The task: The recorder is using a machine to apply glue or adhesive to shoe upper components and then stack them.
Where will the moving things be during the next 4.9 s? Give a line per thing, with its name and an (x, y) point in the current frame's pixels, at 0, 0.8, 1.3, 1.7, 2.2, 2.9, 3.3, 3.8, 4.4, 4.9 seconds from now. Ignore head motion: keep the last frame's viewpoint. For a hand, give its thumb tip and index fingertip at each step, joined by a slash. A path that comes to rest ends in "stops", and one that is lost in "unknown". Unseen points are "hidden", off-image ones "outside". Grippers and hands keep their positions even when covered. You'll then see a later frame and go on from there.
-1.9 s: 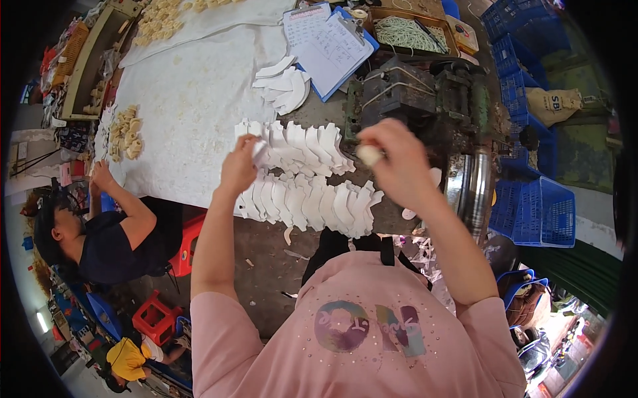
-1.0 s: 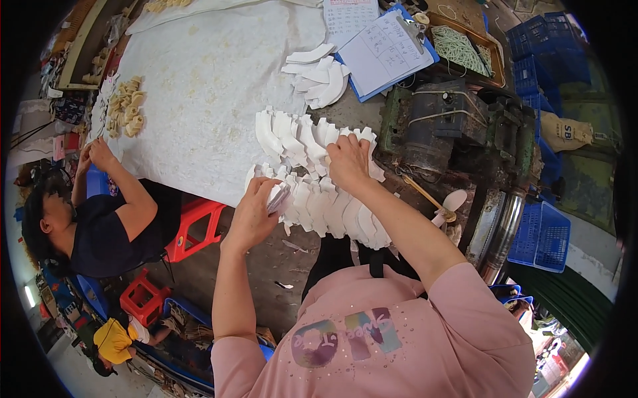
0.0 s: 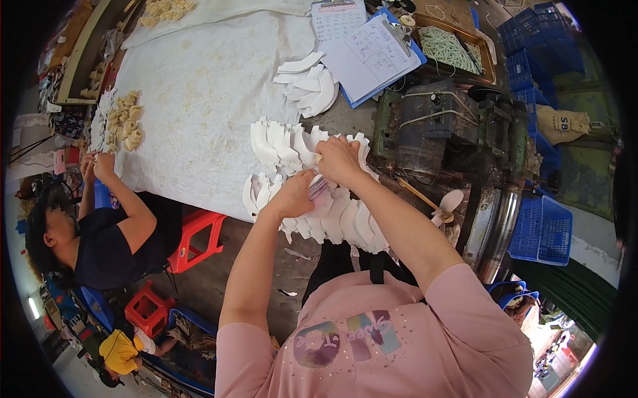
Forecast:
stack of purple and white shoe pieces: (317, 186) (317, 185) (308, 181) (290, 193) (399, 204) (440, 221) (469, 247) (303, 144) (321, 182) (432, 227)
white scrap strip: hidden hidden (349, 112) (426, 253) hidden hidden hidden hidden hidden hidden
purple and white shoe piece: hidden hidden hidden hidden hidden (515, 222) (498, 238) (317, 114) (308, 149) (309, 146)
left hand: (309, 204)/(314, 172) (309, 201)/(313, 170) (305, 201)/(310, 164) (304, 210)/(303, 180) (413, 228)/(409, 182) (439, 235)/(455, 203) (454, 260)/(477, 227) (304, 165)/(306, 129) (309, 192)/(318, 170) (452, 257)/(443, 194)
right hand: (326, 159)/(320, 154) (312, 136)/(314, 125) (360, 121)/(357, 108) (428, 277)/(429, 265) (448, 269)/(451, 253) (518, 235)/(518, 228) (500, 230)/(501, 219) (512, 223)/(516, 209) (514, 227)/(519, 213) (454, 239)/(465, 226)

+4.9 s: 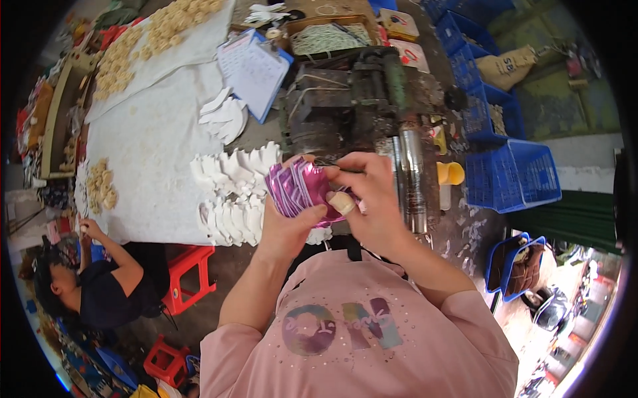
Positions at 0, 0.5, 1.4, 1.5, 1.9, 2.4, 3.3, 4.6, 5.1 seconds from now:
stack of purple and white shoe pieces: (295, 189) (339, 187) (324, 191) (249, 173) (213, 193) (289, 185) (360, 198) (206, 206) (307, 190)
purple and white shoe piece: hidden (367, 181) (358, 186) (282, 164) (217, 174) (216, 173) (216, 173) (216, 173) hidden
purple and white shoe piece: hidden hidden hidden hidden hidden hidden (422, 166) (205, 173) (205, 173)
left hand: (323, 210)/(305, 159) (368, 197)/(340, 158) (316, 208)/(320, 169) (250, 191)/(243, 156) (207, 207)/(210, 187) (309, 204)/(298, 158) (356, 207)/(362, 174) (196, 217)/(201, 201) (338, 213)/(319, 159)
right hand: (337, 196)/(337, 179) (381, 198)/(389, 191) (445, 171)/(444, 159) (448, 169)/(447, 157) (456, 166)/(455, 154) (374, 190)/(373, 175) (450, 173)/(450, 168) (447, 158)/(448, 149) (340, 199)/(338, 181)

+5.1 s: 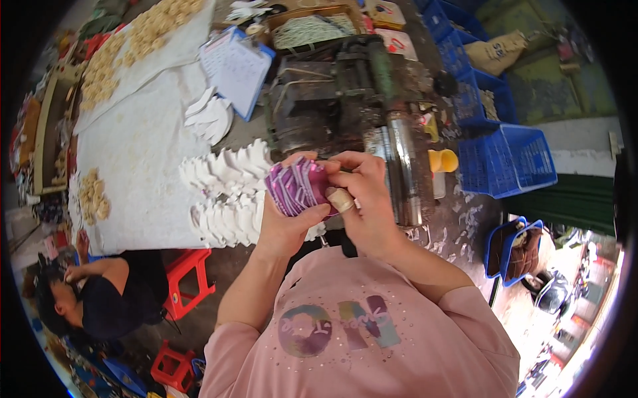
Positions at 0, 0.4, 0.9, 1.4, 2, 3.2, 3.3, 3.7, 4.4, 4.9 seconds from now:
stack of purple and white shoe pieces: (295, 187) (338, 188) (375, 203) (289, 192) (314, 242) (318, 179) (305, 176) (378, 200) (308, 240) (276, 219)
purple and white shoe piece: hidden (370, 181) (420, 173) (322, 173) (310, 213) (317, 212) stops
purple and white shoe piece: hidden hidden hidden hidden hidden (403, 174) (426, 150) (411, 175) (305, 213) (294, 213)
left hand: (328, 210)/(306, 154) (374, 205)/(339, 157) (365, 218)/(381, 178) (293, 207)/(287, 172) (303, 255)/(312, 233) (348, 179)/(320, 152) (328, 184)/(306, 155) (369, 216)/(380, 179) (296, 255)/(305, 234) (280, 234)/(278, 204)
right hand: (330, 194)/(326, 175) (367, 192)/(373, 186) (430, 172)/(428, 170) (431, 164)/(431, 152) (449, 155)/(449, 141) (425, 177)/(428, 167) (449, 159)/(451, 150) (423, 162)/(421, 156) (431, 160)/(431, 148) (432, 159)/(434, 147)

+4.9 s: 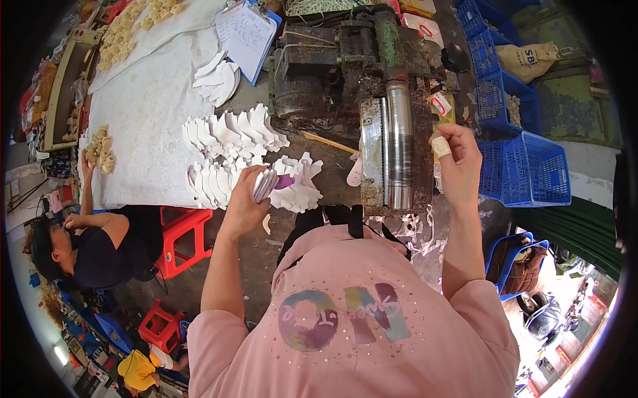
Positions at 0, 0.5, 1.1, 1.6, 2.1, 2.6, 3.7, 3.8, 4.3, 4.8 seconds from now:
stack of purple and white shoe pieces: (264, 185) (271, 175) (295, 215) (295, 223) (292, 221) (289, 220) (289, 162) (283, 154) (371, 181) (246, 170)
purple and white shoe piece: hidden hidden hidden hidden hidden hidden (317, 156) (328, 157) (411, 163) (274, 143)
left hand: (266, 201)/(267, 170) (268, 191)/(271, 161) (286, 224)/(298, 206) (285, 235)/(299, 214) (282, 234)/(295, 214) (282, 234)/(293, 212) (322, 176)/(296, 130) (317, 161)/(290, 126) (357, 196)/(376, 156) (249, 185)/(247, 154)
right hand: (434, 141)/(437, 128) (320, 201)/(309, 194) (326, 197)/(311, 184) (316, 203)/(302, 199) (309, 207)/(297, 205) (310, 211)/(304, 209) (324, 173)/(332, 163) (341, 168)/(347, 159) (420, 158)/(418, 151) (428, 150)/(431, 133)

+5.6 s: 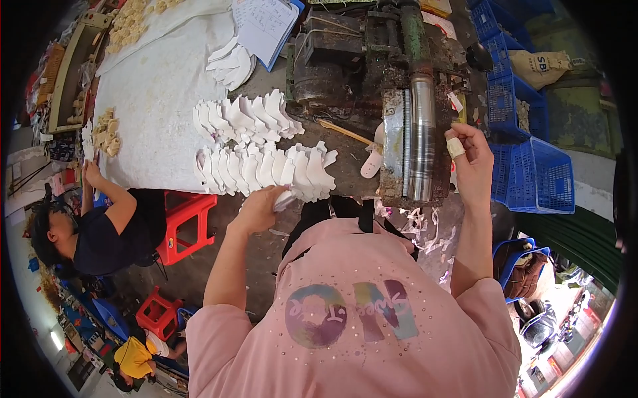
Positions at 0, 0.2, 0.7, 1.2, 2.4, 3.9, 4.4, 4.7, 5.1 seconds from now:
stack of purple and white shoe pieces: (283, 200) (290, 206) (269, 178) (331, 147) (262, 176) (337, 143) (340, 147) (336, 143) (335, 141)
purple and white shoe piece: hidden hidden hidden (356, 140) (268, 164) hidden hidden hidden hidden
purple and white shoe piece: hidden hidden hidden hidden hidden (361, 153) (382, 145) (361, 149) (359, 138)
left hand: (274, 215)/(288, 192) (281, 217)/(292, 196) (288, 194)/(280, 161) (370, 166)/(341, 111) (256, 189)/(259, 158) (366, 165)/(347, 116) (365, 172)/(351, 112) (368, 164)/(354, 110) (372, 158)/(344, 103)
right hand: (450, 140)/(451, 126) (449, 142)/(452, 125) (434, 155)/(433, 140) (364, 156)/(369, 149) (451, 139)/(451, 125) (368, 157)/(376, 149) (385, 143)/(385, 132) (364, 151)/(364, 136) (368, 153)/(371, 133)

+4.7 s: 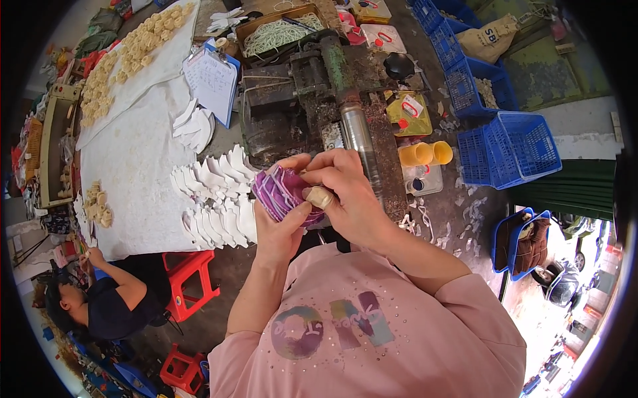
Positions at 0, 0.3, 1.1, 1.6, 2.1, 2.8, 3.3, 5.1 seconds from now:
stack of purple and white shoe pieces: (281, 194) (279, 193) (346, 200) (229, 212) (249, 245) (283, 196) (333, 197) (272, 198)
purple and white shoe piece: (305, 192) (300, 184) (388, 171) (241, 187) (233, 223) hidden hidden hidden
purple and white shoe piece: hidden hidden hidden hidden hidden (305, 187) (391, 165) hidden
left hand: (310, 206)/(292, 159) (312, 200)/(281, 157) (335, 214)/(342, 175) (233, 226)/(226, 198) (244, 259)/(249, 236) (312, 203)/(285, 164) (322, 207)/(329, 173) (302, 201)/(277, 170)
right hand: (310, 193)/(306, 180) (313, 194)/(309, 177) (392, 163)/(387, 158) (400, 152)/(398, 137) (399, 147)/(396, 134) (321, 196)/(320, 190) (404, 161)/(399, 157) (305, 200)/(302, 187)

